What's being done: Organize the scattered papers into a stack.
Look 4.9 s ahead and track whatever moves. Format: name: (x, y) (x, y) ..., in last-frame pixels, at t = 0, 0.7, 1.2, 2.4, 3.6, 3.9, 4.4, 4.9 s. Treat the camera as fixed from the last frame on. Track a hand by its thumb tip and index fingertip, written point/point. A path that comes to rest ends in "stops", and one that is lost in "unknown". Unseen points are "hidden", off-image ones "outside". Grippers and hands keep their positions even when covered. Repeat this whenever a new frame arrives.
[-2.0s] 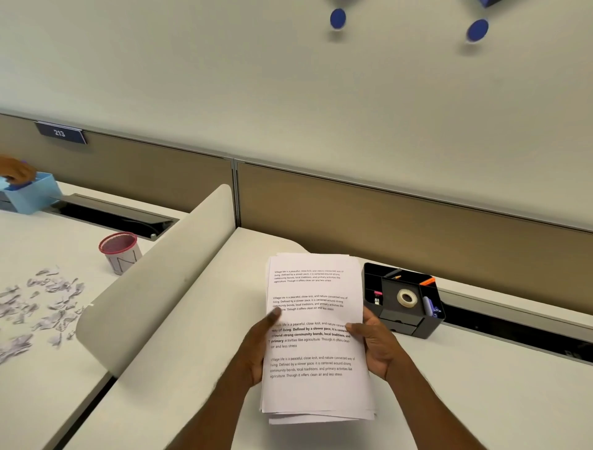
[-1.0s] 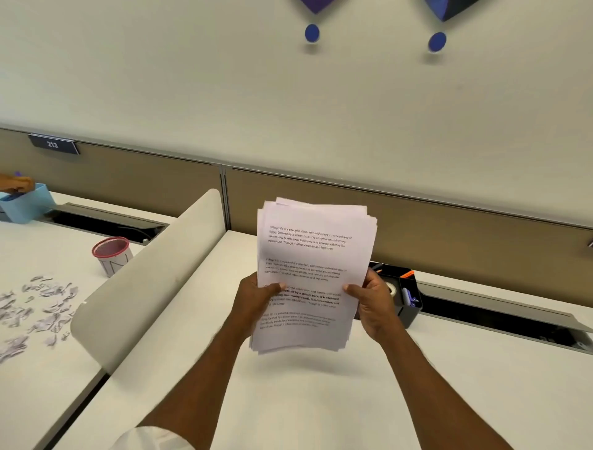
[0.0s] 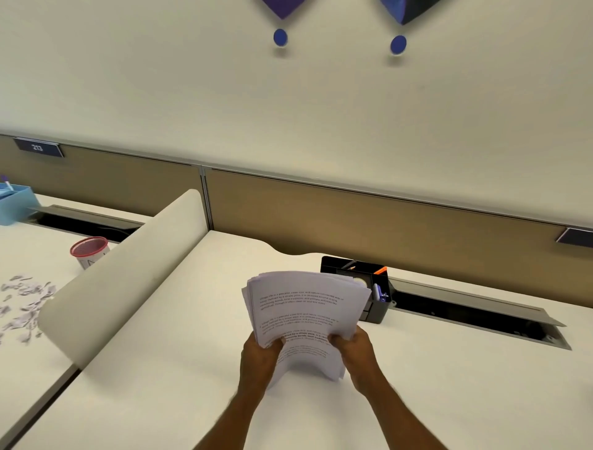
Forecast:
stack of printed papers: (305, 323) (311, 316) (306, 316) (268, 282) (281, 289) (280, 288) (274, 277) (282, 263)
left hand: (284, 337)/(276, 328) (278, 338)/(276, 324) (276, 338)/(272, 330) (233, 278)/(234, 273) (248, 277)/(240, 270) (253, 275)/(239, 267) (260, 294)/(250, 276) (294, 335)/(283, 310)
right hand: (324, 335)/(328, 323) (326, 338)/(328, 326) (324, 342)/(324, 326) (282, 275)/(283, 267) (285, 276)/(297, 274) (281, 279)/(307, 268) (267, 296)/(281, 283) (307, 341)/(324, 327)

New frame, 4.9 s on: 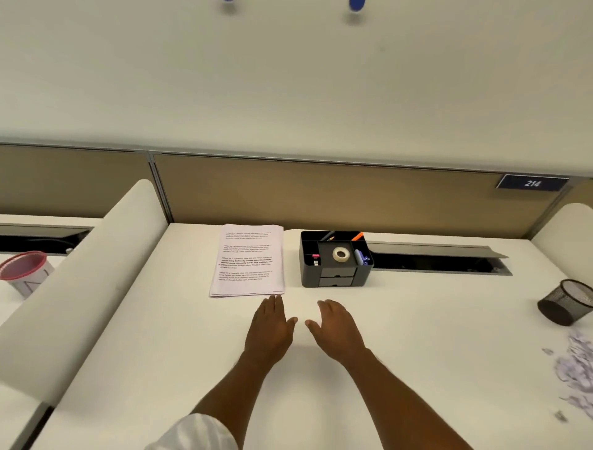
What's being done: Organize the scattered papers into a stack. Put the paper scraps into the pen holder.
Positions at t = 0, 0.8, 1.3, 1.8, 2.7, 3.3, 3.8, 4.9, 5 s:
handful of paper scraps: hidden hidden hidden hidden outside outside outside (586, 289) (580, 291)
left hand: (293, 313)/(276, 292) (484, 341)/(454, 312) (568, 351)/(536, 317) outside/(575, 334) outside/(588, 348) (591, 284)/(585, 278) (592, 281)/outside (580, 340)/(559, 321) (578, 339)/(557, 320)
right hand: (308, 316)/(320, 300) (503, 353)/(510, 335) (590, 366)/outside outside outside outside outside outside/(587, 288) (591, 292)/(578, 287)

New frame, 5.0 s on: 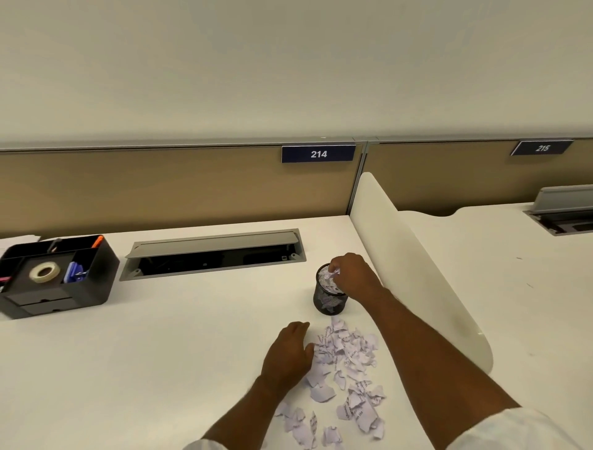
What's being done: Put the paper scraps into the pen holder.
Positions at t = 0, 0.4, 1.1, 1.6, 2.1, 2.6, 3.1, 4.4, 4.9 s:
handful of paper scraps: hidden hidden hidden hidden (335, 352) (333, 328) (342, 279) hidden hidden
handful of paper scraps: hidden hidden hidden hidden (345, 350) (347, 351) (348, 350) (355, 297) (340, 277)
left hand: (312, 336)/(306, 314) (316, 335)/(309, 313) (331, 354)/(315, 325) (322, 355)/(323, 326) (332, 361)/(336, 348) (329, 324)/(334, 329) (337, 277)/(339, 273) (316, 357)/(307, 326) (318, 355)/(307, 325)
right hand: (338, 277)/(331, 272) (340, 280)/(325, 272) (348, 272)/(329, 274) (344, 333)/(344, 320) (344, 365)/(343, 331) (350, 350)/(348, 349) (347, 347)/(346, 345) (362, 308)/(354, 305) (355, 276)/(342, 273)

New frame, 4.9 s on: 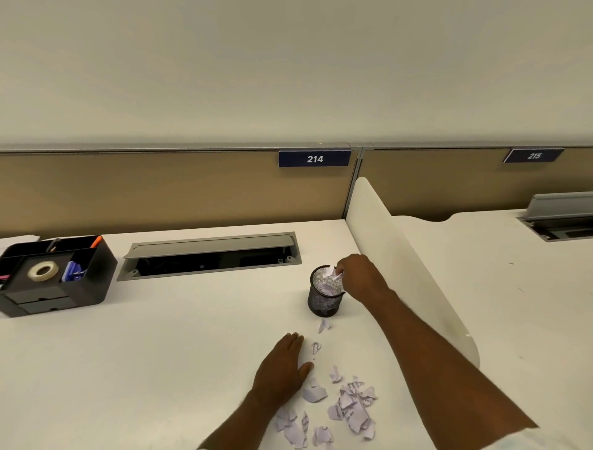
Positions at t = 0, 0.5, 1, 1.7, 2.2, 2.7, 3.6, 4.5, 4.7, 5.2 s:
handful of paper scraps: (334, 278) (323, 279) (324, 287) hidden hidden hidden hidden hidden hidden hidden
handful of paper scraps: (355, 408) (355, 408) (355, 408) (355, 408) (344, 402) (334, 391) (335, 378) (337, 367) (351, 343) (339, 275)
left hand: (311, 355)/(300, 326) (312, 344)/(297, 320) (318, 351)/(300, 325) (344, 425)/(312, 357) (317, 411)/(314, 373) (309, 394)/(310, 387) (330, 278)/(337, 271) (335, 380)/(325, 344) (337, 380)/(326, 345) (340, 381)/(326, 339)
right hand: (348, 278)/(336, 275) (332, 274)/(327, 269) (337, 269)/(324, 264) (325, 405)/(340, 346) (354, 438)/(341, 364) (335, 416)/(330, 363) (332, 397)/(327, 357) (341, 368)/(342, 371) (347, 349)/(347, 348) (346, 279)/(344, 276)

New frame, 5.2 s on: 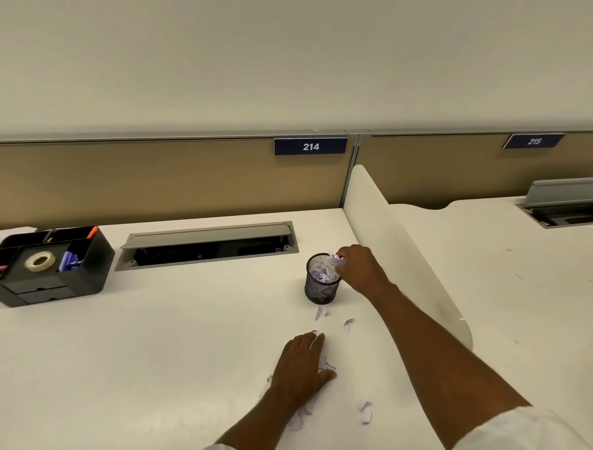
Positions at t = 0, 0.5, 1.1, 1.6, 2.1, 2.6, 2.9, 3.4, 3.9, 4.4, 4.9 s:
handful of paper scraps: (335, 263) (324, 265) (325, 270) hidden hidden hidden hidden hidden hidden hidden hidden
left hand: (336, 365)/(322, 325) (340, 358)/(319, 306) (329, 344)/(324, 327) (316, 352)/(316, 353) (316, 314)/(322, 312) (319, 263)/(323, 271) (308, 267)/(316, 248) (302, 348)/(291, 322) (329, 379)/(298, 326) (322, 364)/(298, 327) (323, 390)/(299, 346)
right hand: (341, 266)/(340, 263) (333, 267)/(325, 252) (359, 309)/(348, 295) (346, 342)/(337, 338) (336, 339)/(339, 345) (344, 342)/(338, 343) (326, 349)/(324, 327) (341, 365)/(335, 363) (350, 305)/(345, 307) (324, 258)/(319, 252) (335, 321)/(334, 321)

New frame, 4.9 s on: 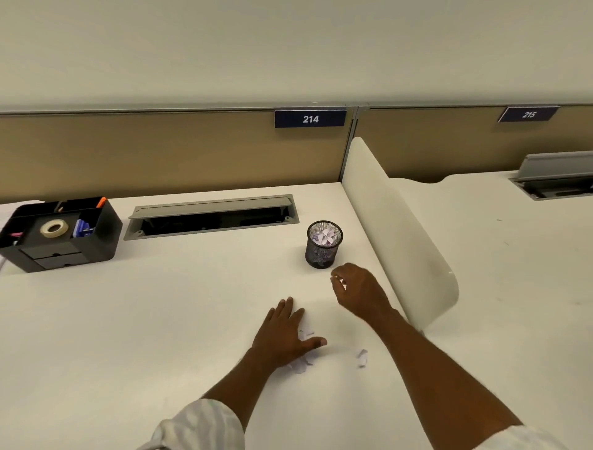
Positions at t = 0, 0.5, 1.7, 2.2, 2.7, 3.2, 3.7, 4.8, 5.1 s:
handful of paper scraps: (303, 360) (304, 351) (293, 349) (299, 340) (305, 324) (337, 244) (320, 232) stops
left hand: (324, 338)/(300, 304) (319, 382)/(296, 322) (264, 357)/(270, 326) (288, 345)/(288, 322) (292, 334)/(297, 333) (295, 329)/(302, 322) (292, 318)/(315, 294) (281, 354)/(289, 342) (293, 273)/(306, 270)
right hand: (335, 277)/(333, 279) (332, 361)/(344, 322) (293, 363)/(303, 335) (296, 341)/(302, 328) (312, 324)/(309, 325) (332, 244)/(333, 247) (324, 234)/(325, 225) (340, 305)/(335, 295) (336, 308)/(332, 296)

